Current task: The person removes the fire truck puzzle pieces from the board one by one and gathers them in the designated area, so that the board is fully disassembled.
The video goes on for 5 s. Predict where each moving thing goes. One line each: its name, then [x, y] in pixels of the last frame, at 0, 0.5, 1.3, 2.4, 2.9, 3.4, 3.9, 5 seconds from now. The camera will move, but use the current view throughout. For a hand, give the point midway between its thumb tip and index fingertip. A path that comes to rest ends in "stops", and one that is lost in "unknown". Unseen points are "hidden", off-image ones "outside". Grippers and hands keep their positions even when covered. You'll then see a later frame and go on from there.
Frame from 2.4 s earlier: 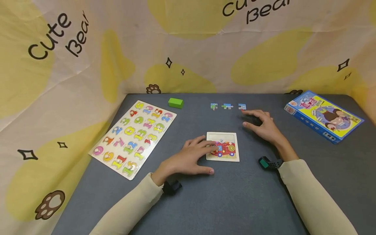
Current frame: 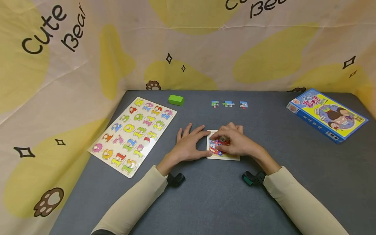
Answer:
pink-red puzzle piece with truck front: [215, 143] [215, 143] [216, 142] [221, 132] [220, 122] [218, 118] [217, 116] [215, 114]
right hand: [211, 145] [212, 144] [213, 143] [219, 133] [218, 122] [215, 118] [216, 116] [215, 113]

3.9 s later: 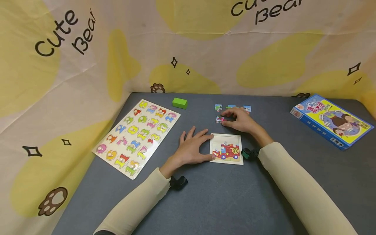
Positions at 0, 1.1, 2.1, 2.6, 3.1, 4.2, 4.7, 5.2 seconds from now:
right hand: [220, 120] [219, 117] [219, 116] [223, 124] [227, 140] [225, 147] stops

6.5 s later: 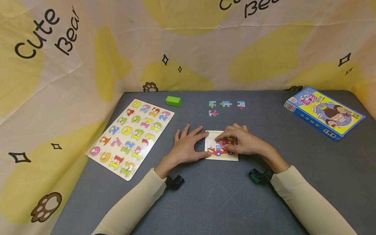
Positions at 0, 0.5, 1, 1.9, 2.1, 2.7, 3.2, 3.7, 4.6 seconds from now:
red puzzle piece with blue truck window: [222, 145] [221, 145] [222, 143] [226, 128] [227, 125] [226, 118] [227, 116] stops
right hand: [218, 146] [218, 145] [219, 143] [224, 128] [225, 124] [224, 117] [224, 115] stops

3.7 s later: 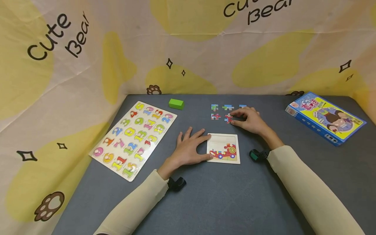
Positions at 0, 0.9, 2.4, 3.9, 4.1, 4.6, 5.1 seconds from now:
right hand: [229, 119] [229, 117] [233, 137] [228, 149] stops

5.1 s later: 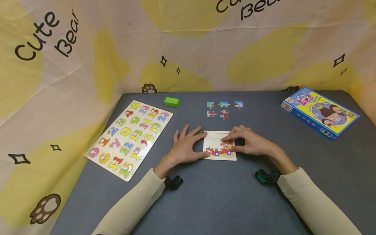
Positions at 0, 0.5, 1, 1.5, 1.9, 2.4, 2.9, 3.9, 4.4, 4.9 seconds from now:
red puzzle piece with yellow hose reel: [228, 146] [228, 146] [228, 146] [228, 146] [228, 145] [229, 143] [236, 134] [238, 121] [238, 117] [238, 116]
right hand: [224, 146] [224, 146] [224, 146] [224, 145] [224, 145] [226, 143] [234, 134] [237, 121] [236, 117] [238, 115]

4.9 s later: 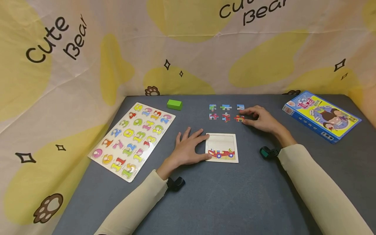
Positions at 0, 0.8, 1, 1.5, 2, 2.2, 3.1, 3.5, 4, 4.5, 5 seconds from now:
right hand: [240, 117] [241, 117] [241, 117] [241, 116] [227, 130] [220, 139] [213, 150] [214, 151] [214, 151] [213, 151] [212, 154]

